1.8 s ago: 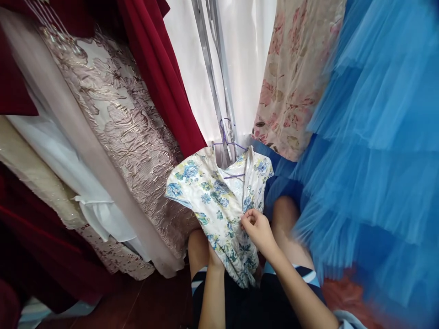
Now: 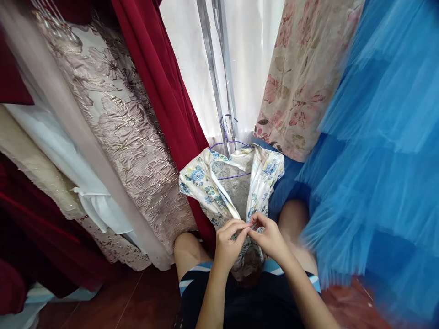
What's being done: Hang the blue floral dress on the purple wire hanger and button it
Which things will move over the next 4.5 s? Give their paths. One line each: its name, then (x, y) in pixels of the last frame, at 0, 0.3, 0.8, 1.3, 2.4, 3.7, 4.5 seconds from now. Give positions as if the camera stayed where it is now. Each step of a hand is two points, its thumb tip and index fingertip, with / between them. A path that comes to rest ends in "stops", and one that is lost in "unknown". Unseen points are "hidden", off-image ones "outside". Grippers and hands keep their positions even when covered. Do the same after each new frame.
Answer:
blue floral dress: (233, 199) (232, 200) (234, 203) (237, 204) (225, 193) (249, 234) (232, 220)
left hand: (247, 229)/(251, 229) (244, 232)/(248, 233) (233, 199)/(236, 199) (231, 157)/(232, 159) (190, 147)/(189, 141) (237, 234)/(238, 235) (213, 226)/(218, 220)
right hand: (248, 229)/(250, 226) (246, 234)/(247, 231) (243, 239)/(250, 240) (248, 230)/(253, 232) (240, 189)/(242, 194) (254, 183)/(257, 191) (240, 160)/(242, 162)

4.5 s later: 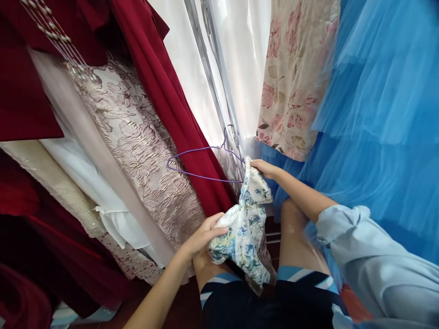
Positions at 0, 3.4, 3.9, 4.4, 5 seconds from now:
blue floral dress: (246, 224) (239, 205) (246, 209) (242, 205) (252, 196)
purple wire hanger: (214, 163) (234, 150) (240, 158) stops
right hand: (246, 165)/(248, 167) (276, 151)/(277, 157) (280, 209)/(283, 209) (250, 218)/(254, 224) (255, 233)/(261, 239)

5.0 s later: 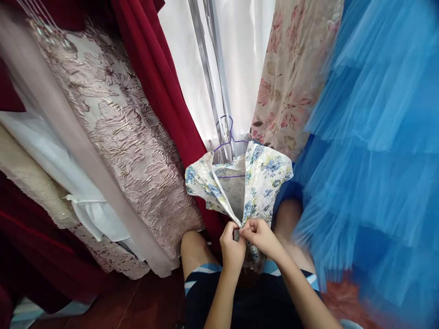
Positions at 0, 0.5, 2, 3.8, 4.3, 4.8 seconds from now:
blue floral dress: (240, 194) (238, 194) (236, 193) (252, 224) (247, 218) (227, 201)
left hand: (242, 231)/(242, 232) (247, 231)/(247, 238) (205, 144)/(207, 147) (244, 216)/(249, 207) (219, 219)/(219, 224) (187, 179)/(193, 179)
right hand: (240, 230)/(245, 236) (241, 195)/(247, 208) (240, 179)/(244, 182) (241, 194)/(239, 195) (257, 155)/(255, 158) (250, 165)/(252, 169)

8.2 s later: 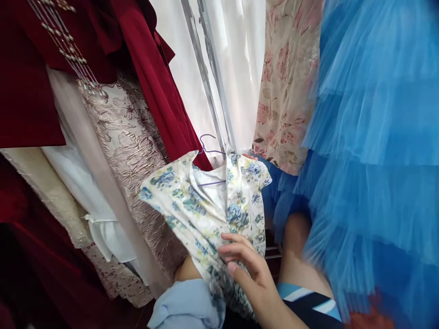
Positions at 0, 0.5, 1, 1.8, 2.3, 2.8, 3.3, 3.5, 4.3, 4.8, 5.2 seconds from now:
blue floral dress: hidden hidden (227, 224) (230, 216) (234, 218) (232, 219) (233, 223) (235, 223) (242, 219) (250, 256) (254, 260)
right hand: (231, 268)/(221, 256) (247, 235)/(248, 229) (238, 229)/(243, 226) (241, 238)/(245, 243) (242, 239)/(245, 246) (223, 174)/(228, 180) (231, 184)/(234, 187) (234, 184)/(238, 188) (251, 224)/(254, 229) (242, 228)/(240, 231) (253, 225)/(251, 223)

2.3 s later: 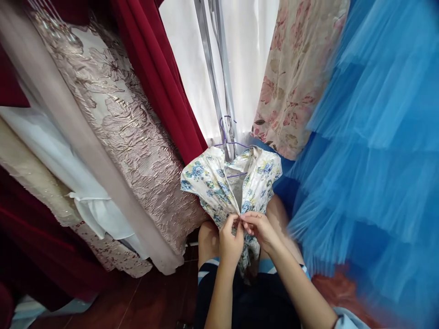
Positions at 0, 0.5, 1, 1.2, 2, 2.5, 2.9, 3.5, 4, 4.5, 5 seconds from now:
blue floral dress: (233, 196) (232, 197) (235, 200) (236, 200) (240, 198) (249, 230) (252, 233) (248, 221) (217, 210) (218, 207) (223, 206)
left hand: (242, 222)/(244, 223) (244, 226)/(245, 228) (227, 159)/(231, 155) (231, 158)/(234, 161) (199, 188)/(203, 192) (234, 189)/(237, 196) (244, 208)/(251, 217) unknown
right hand: (242, 215)/(244, 221) (225, 152)/(230, 158) (234, 161)/(236, 165) (236, 162)/(239, 167) (248, 202)/(251, 207) (240, 206)/(238, 208) (253, 202)/(250, 201) (260, 175)/(262, 180) (247, 172)/(247, 176) (246, 177)/(244, 180) (245, 181)/(247, 187)

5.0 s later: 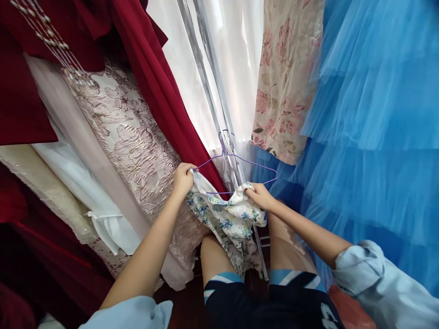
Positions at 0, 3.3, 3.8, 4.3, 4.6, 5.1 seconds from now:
blue floral dress: (228, 218) hidden hidden (242, 210) (240, 203) (237, 212)
purple wire hanger: (232, 171) hidden hidden (235, 163) stops
right hand: (247, 191)/(250, 197) (251, 257)/(242, 238) (254, 250)/(247, 255) (257, 223)/(255, 221) (250, 215)/(251, 211) (248, 218)/(251, 223)

